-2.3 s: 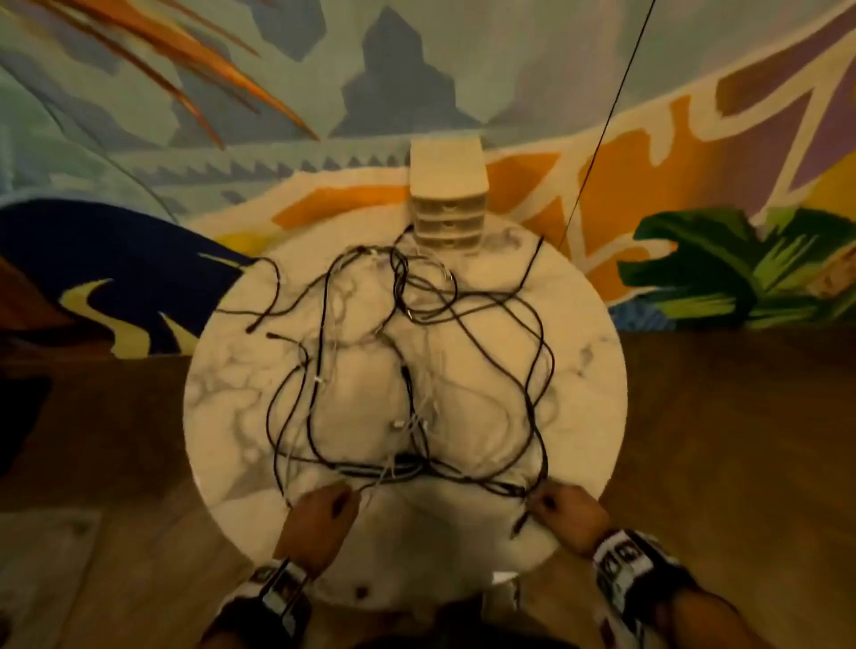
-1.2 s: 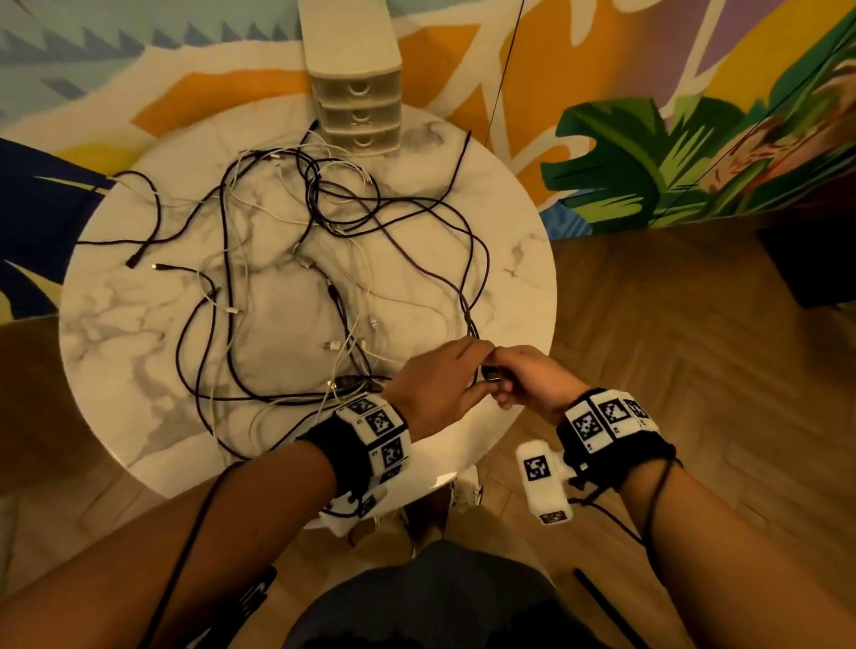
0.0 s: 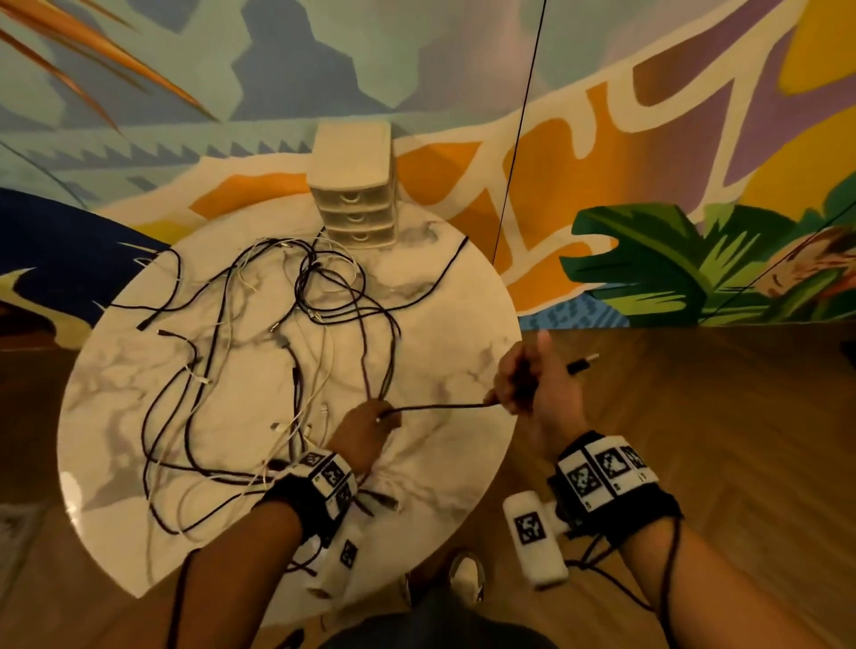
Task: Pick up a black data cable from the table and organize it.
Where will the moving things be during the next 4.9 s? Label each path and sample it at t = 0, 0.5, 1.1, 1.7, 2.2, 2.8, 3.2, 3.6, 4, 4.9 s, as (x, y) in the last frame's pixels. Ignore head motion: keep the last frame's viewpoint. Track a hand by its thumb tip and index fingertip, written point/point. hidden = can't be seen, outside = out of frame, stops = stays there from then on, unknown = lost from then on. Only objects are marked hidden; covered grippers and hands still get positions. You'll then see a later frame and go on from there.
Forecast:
black data cable: (448, 405) (489, 361) (478, 353) (466, 340) (463, 362) (503, 403) (641, 402) (727, 400) (694, 351) (661, 369)
left hand: (399, 414)/(401, 425) (455, 371)/(448, 376) (408, 364)/(406, 363) (393, 432)/(395, 427) (373, 457)/(379, 451) (407, 519)/(400, 518) (604, 463)/(590, 435) (654, 413)/(616, 392) (776, 363)/(740, 362) (668, 365)/(672, 360)
right hand: (542, 327)/(508, 370) (451, 344)/(458, 409) (443, 344)/(428, 400) (452, 355)/(418, 372) (425, 380)/(417, 421) (584, 356)/(562, 389) (626, 383)/(610, 429) (713, 373)/(690, 426) (654, 376)/(631, 402) (622, 359)/(609, 390)

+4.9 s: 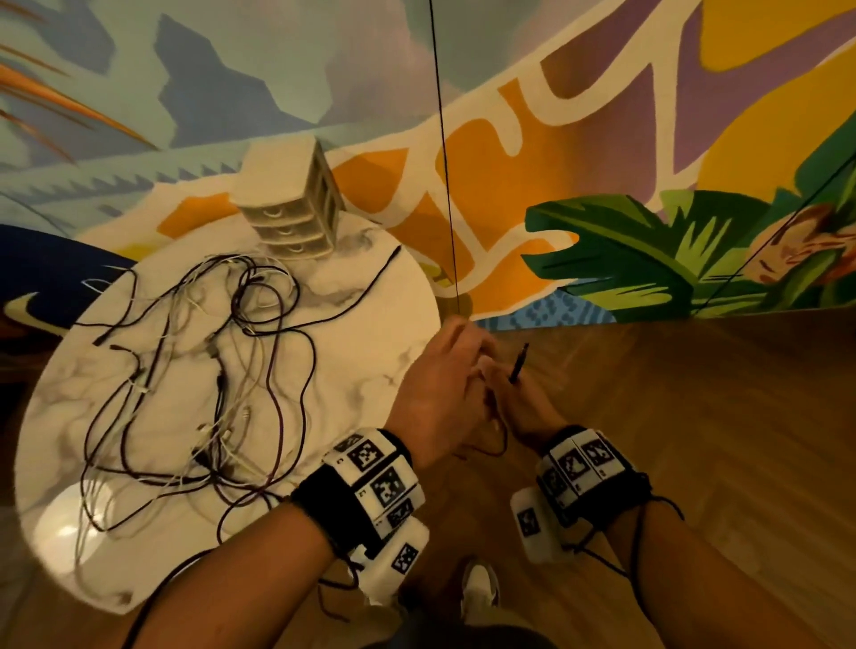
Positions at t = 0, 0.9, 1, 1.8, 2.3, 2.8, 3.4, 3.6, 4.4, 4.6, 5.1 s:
black data cable: (516, 368) (462, 382) (454, 375) (442, 395) (402, 346) (375, 377) (313, 423) (331, 403) (275, 326) (229, 314) (241, 303)
black braided data cable: (241, 308) (258, 330) (263, 333) (268, 334) (270, 322) (266, 334) (261, 360) (304, 362) (252, 375) (263, 374) (246, 312)
left hand: (481, 364)/(494, 359) (345, 324)/(339, 300) (346, 321)/(343, 302) (369, 373)/(369, 365) (374, 341)/(379, 329) (354, 375)/(366, 376) (324, 414)/(323, 423) (238, 352)/(248, 359) (200, 296)/(208, 297) (224, 348)/(220, 342) (191, 315)/(197, 317)
right hand: (483, 359)/(468, 390) (454, 327)/(433, 357) (448, 328)/(428, 358) (432, 363)/(413, 385) (374, 344)/(369, 364) (352, 389)/(343, 397) (319, 318)/(303, 371) (360, 296)/(340, 343) (245, 304)/(231, 365) (196, 307)/(211, 355) (218, 303)/(236, 337)

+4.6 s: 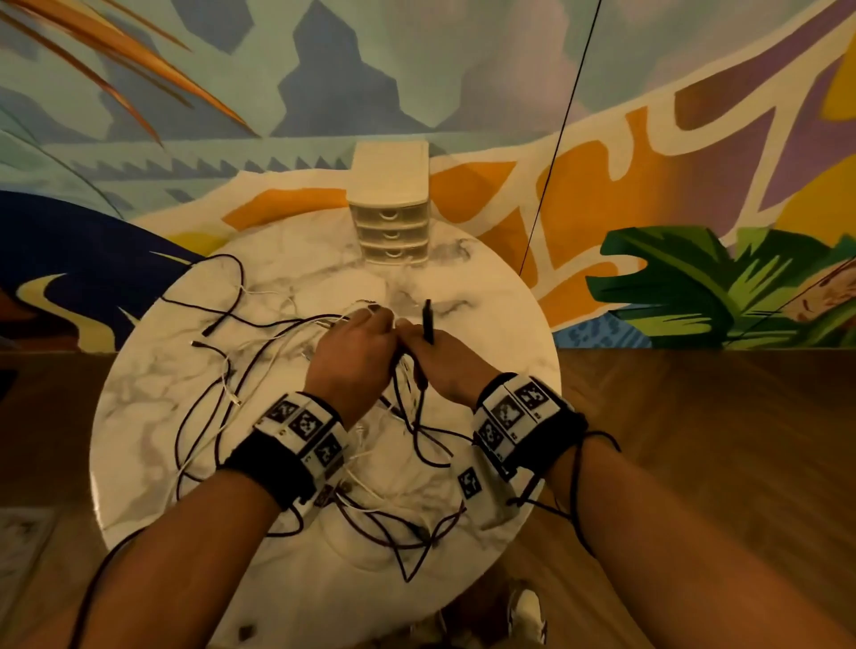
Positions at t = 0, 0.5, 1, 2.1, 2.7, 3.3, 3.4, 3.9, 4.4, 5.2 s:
black data cable: (428, 325) (451, 315) (537, 306) (512, 258) (582, 284) (442, 254) (469, 231) (499, 286) (606, 280) (581, 294)
black braided data cable: (412, 388) (387, 321) (409, 364) (394, 292) (428, 234) (370, 287) (377, 280) (410, 327) (454, 320) (446, 318)
left hand: (395, 359)/(390, 353) (343, 320)/(343, 322) (313, 268)/(310, 274) (334, 330)/(319, 343) (328, 300)/(312, 319) (334, 300)/(324, 314) (343, 314)/(335, 327) (352, 315)/(344, 322) (346, 383)/(348, 403) (315, 357)/(319, 369)
right hand: (395, 316)/(403, 368) (421, 313)/(443, 351) (517, 302)/(520, 324) (474, 233)/(446, 292) (554, 246)/(490, 271) (403, 240)/(370, 283) (431, 215)/(390, 263) (466, 272)/(430, 289) (578, 256)/(529, 275) (548, 273)/(506, 295)

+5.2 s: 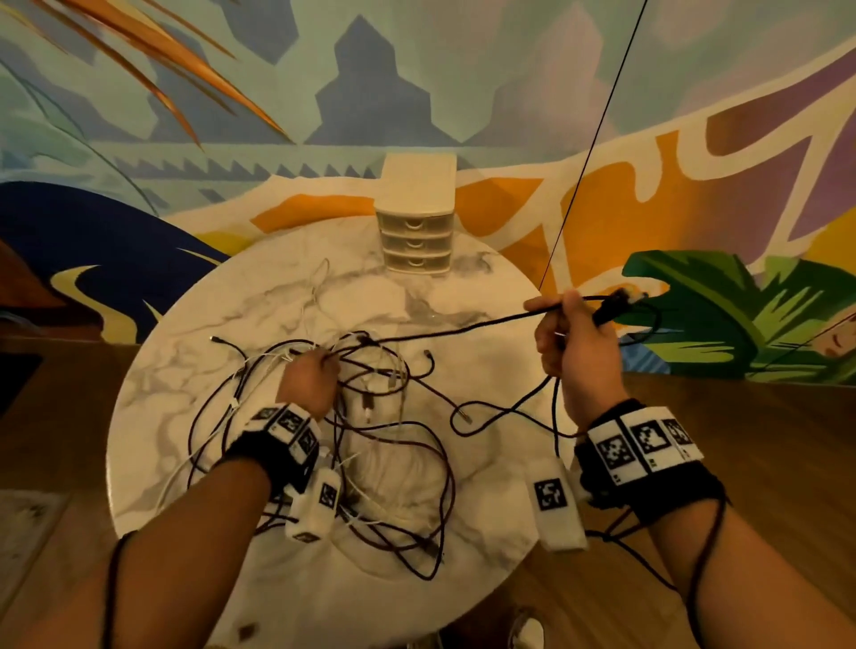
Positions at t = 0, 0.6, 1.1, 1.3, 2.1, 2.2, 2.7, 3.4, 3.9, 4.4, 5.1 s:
black data cable: (609, 309) (490, 323) (596, 296) (588, 303) (553, 282) (578, 285) (771, 377) outside outside (781, 400) (840, 482)
black braided data cable: (468, 327) (439, 350) (447, 326) (438, 319) (433, 304) (457, 320) (737, 307) outside outside (752, 499) (835, 531)
left hand: (334, 358)/(337, 371) (429, 365)/(430, 377) (331, 334)/(337, 336) (336, 316)/(342, 318) (354, 338)/(349, 353) (399, 394)/(382, 400) (695, 273)/(679, 307) (850, 470)/(850, 422) outside outside outside
right hand: (576, 287)/(532, 306) (459, 316)/(429, 345) (560, 277)/(516, 299) (553, 283)/(503, 291) (518, 269)/(475, 280) (538, 270)/(495, 286) (739, 347)/(705, 406) outside (780, 440)/(814, 471) (740, 449)/(720, 478) (727, 500)/(712, 479)

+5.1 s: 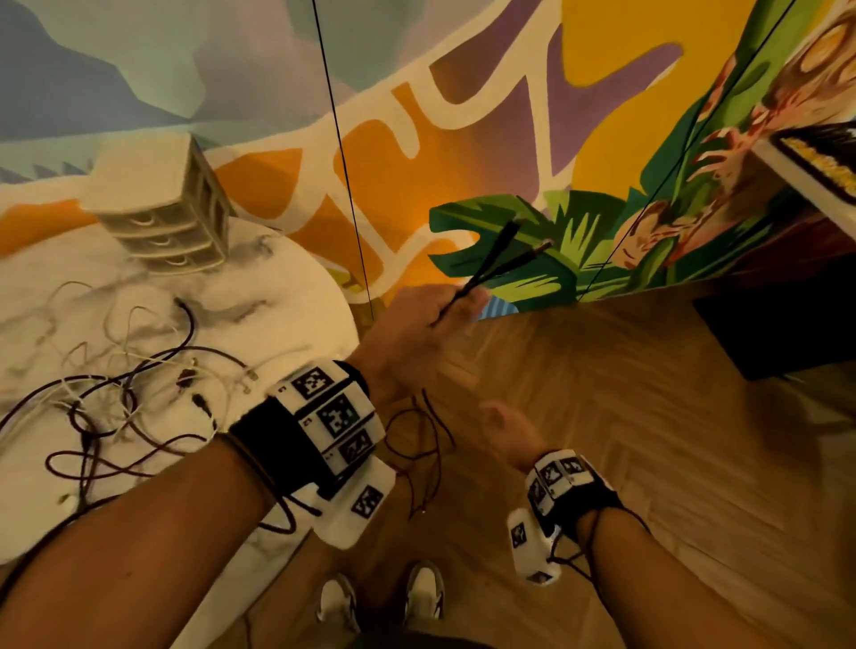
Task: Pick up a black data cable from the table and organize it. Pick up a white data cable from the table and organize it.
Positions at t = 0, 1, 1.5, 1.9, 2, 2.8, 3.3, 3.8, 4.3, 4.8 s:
black data cable: (428, 401) (416, 503) (368, 490) (304, 507) (297, 514) (215, 567) (210, 553) (191, 576) (276, 502) (266, 468)
black braided data cable: (421, 448) (405, 542) (367, 542) (302, 580) (293, 590) hidden hidden hidden hidden hidden
black USB cable: hidden hidden hidden (80, 561) (80, 561) (83, 582) (133, 574) (164, 577) (102, 589) (204, 469)
left hand: (485, 290)/(457, 334) (461, 394)/(454, 387) (251, 495)/(230, 524) (181, 602)/(194, 550) (187, 597)/(197, 548) (147, 616)/(157, 613) (128, 565)/(118, 559) (141, 615)/(162, 575) (172, 640)/(183, 625) (211, 469)/(212, 466)
right hand: (477, 425)/(472, 408) (395, 431)/(378, 415) (341, 415)/(337, 479) (279, 460)/(268, 525) (273, 468)/(264, 531) (183, 521)/(162, 563) (185, 494)/(164, 560) (195, 566)/(205, 543) (254, 504)/(237, 539) (233, 478)/(218, 505)

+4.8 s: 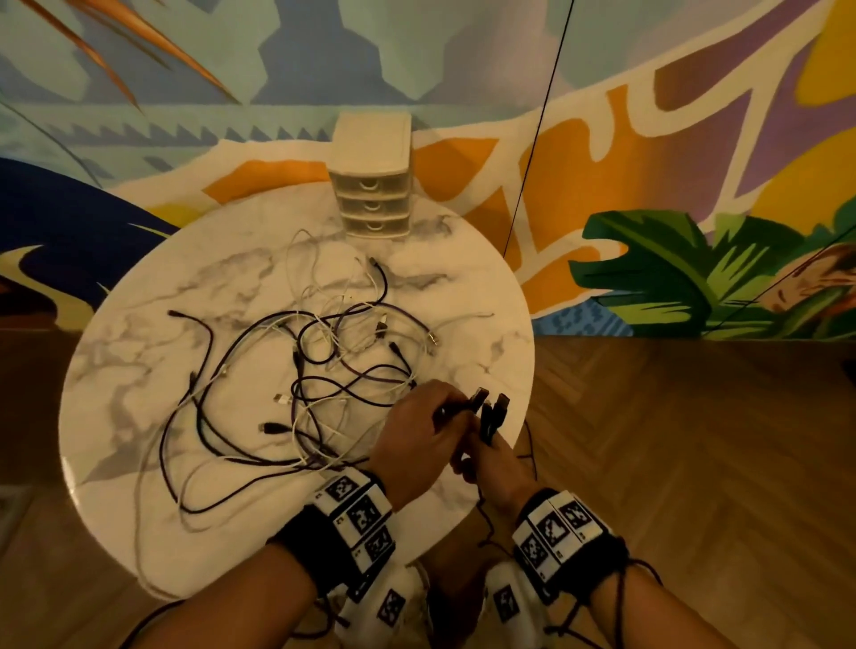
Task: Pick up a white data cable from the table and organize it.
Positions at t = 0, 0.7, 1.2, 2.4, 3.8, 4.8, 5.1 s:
black data cable: (491, 422) (530, 418) (575, 386) (681, 416) (637, 396) (543, 327) (547, 318)
black USB cable: (452, 408) (488, 434) (499, 373) hidden hidden hidden hidden
white data cable: (428, 337) (428, 337) (428, 337) (428, 337) (428, 337) (505, 369) (503, 374)
left hand: (468, 409)/(470, 407) (481, 447)/(483, 451) (441, 422)/(438, 475) outside/(821, 335) (664, 357)/(643, 354) (503, 372)/(505, 378) (503, 386)/(503, 389)
right hand: (459, 424)/(445, 444) (525, 347)/(514, 404) (637, 290)/(612, 340) (641, 449)/(630, 479) (598, 390)/(598, 405) (525, 296)/(512, 309) (521, 291)/(507, 312)

